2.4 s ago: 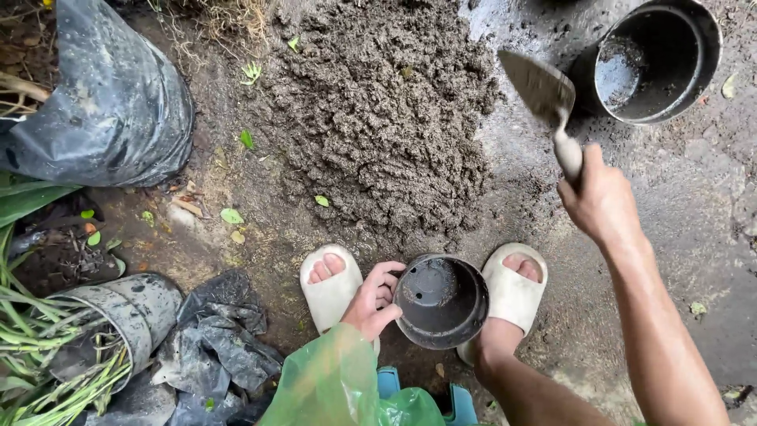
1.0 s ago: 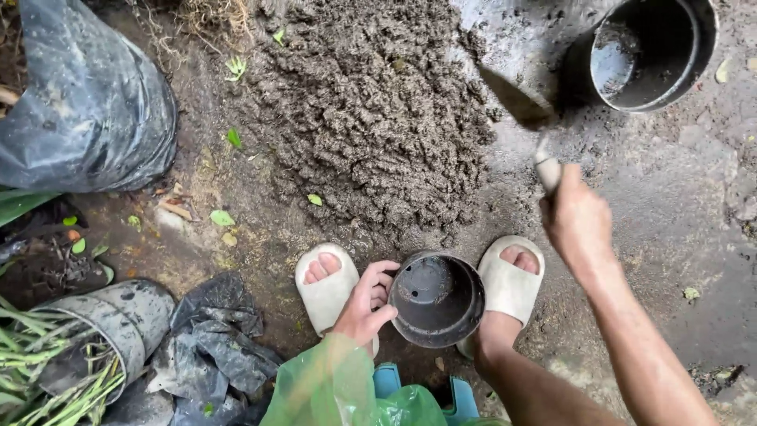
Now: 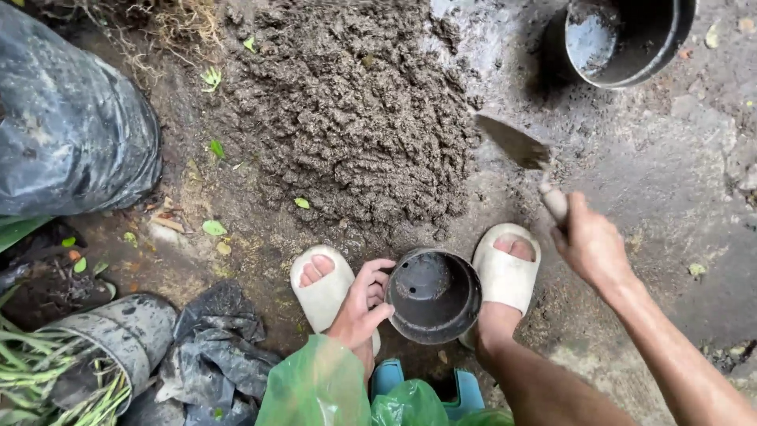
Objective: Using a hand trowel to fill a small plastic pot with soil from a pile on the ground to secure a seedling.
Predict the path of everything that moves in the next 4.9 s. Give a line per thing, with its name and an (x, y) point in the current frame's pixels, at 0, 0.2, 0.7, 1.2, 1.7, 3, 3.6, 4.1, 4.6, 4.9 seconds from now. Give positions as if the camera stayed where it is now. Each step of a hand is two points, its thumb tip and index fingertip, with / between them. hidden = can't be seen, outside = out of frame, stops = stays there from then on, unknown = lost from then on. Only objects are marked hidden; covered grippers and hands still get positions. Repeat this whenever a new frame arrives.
metal hand trowel with pale handle: (533, 157) (529, 135) (472, 138) (402, 89) (414, 125) (442, 132) (466, 153) (420, 124) (442, 138) (505, 163)
right hand: (564, 222)/(571, 211) (532, 210)/(543, 192) (497, 210)/(502, 190) (450, 160)/(453, 133) (441, 177)/(457, 181) (458, 184)/(479, 196) (482, 202)/(495, 220) (448, 168)/(471, 192) (463, 170)/(490, 187) (543, 198)/(543, 221)

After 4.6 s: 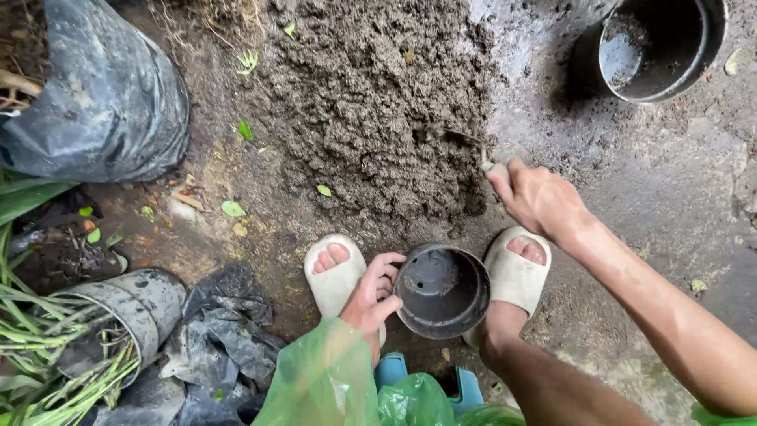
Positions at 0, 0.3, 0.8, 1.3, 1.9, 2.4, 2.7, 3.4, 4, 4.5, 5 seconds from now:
metal hand trowel with pale handle: (468, 140) (527, 170) (453, 183) (483, 160) (487, 102) (491, 171) (481, 181) (484, 196) (491, 206) (503, 210) (504, 204)
right hand: (489, 173)/(512, 192) (563, 207)/(561, 230) (480, 195)/(478, 224) (522, 192)/(522, 226) (486, 174)/(493, 156) (504, 228)/(516, 231) (497, 227)/(511, 229) (504, 250)/(517, 250) (513, 247)/(526, 252) (532, 249)/(554, 248) (530, 243)/(550, 244)

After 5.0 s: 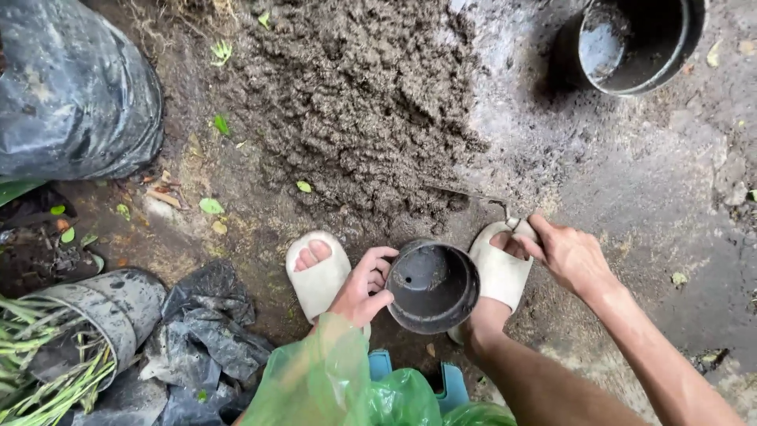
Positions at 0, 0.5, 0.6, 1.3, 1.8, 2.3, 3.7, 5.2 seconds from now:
metal hand trowel with pale handle: (493, 201) (508, 183) (513, 184) (508, 179) (499, 207) (503, 194) (486, 206) (534, 166)
right hand: (520, 240)/(540, 240) (534, 223)/(551, 232) (535, 226)/(552, 235) (531, 223)/(549, 222) (530, 236)/(556, 225) (532, 229)/(555, 228) (517, 233)/(541, 229) (551, 213)/(558, 227)

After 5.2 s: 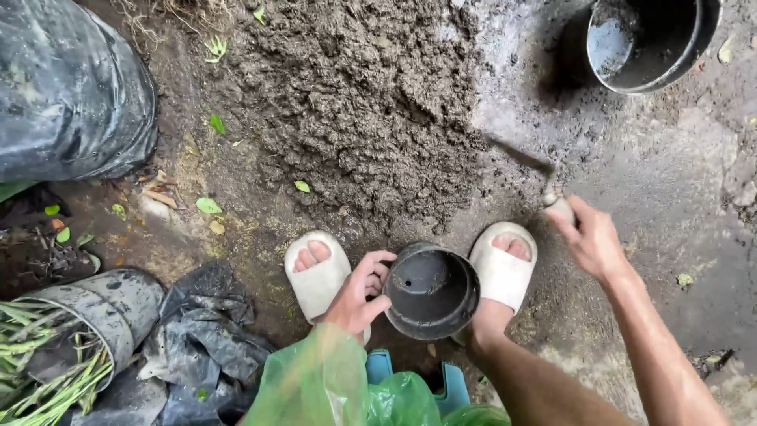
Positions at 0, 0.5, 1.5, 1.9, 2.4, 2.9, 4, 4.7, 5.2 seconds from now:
metal hand trowel with pale handle: (537, 166) (482, 162) (428, 95) (441, 151) (539, 97) (516, 99) (524, 71) (531, 102) (542, 106)
left hand: (388, 306)/(396, 264) (388, 308)/(397, 263) (385, 304)/(394, 261) (385, 303)/(394, 259) (385, 304)/(395, 261) (384, 302)/(394, 261) (382, 303)/(392, 262) (378, 305)/(389, 263) (373, 299)/(381, 253)
right hand: (554, 214)/(560, 228) (502, 192)/(505, 214) (448, 168)/(465, 144) (447, 195)/(465, 193) (532, 165)/(546, 177) (525, 154)/(546, 160) (528, 126)/(551, 137) (534, 156)/(551, 169) (541, 163)/(562, 169)

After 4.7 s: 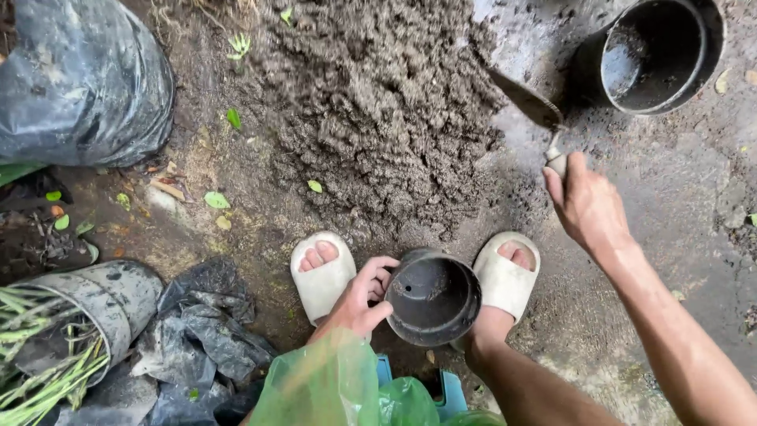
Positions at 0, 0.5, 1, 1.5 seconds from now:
metal hand trowel with pale handle: (545, 116) (555, 121) (557, 152) (482, 150)
left hand: (386, 310)/(398, 268) (381, 303)/(391, 258) (376, 308)/(383, 261) (376, 311)/(383, 263)
right hand: (546, 169)/(561, 182) (552, 176)/(572, 183) (572, 189)/(574, 213) (503, 184)/(505, 202)

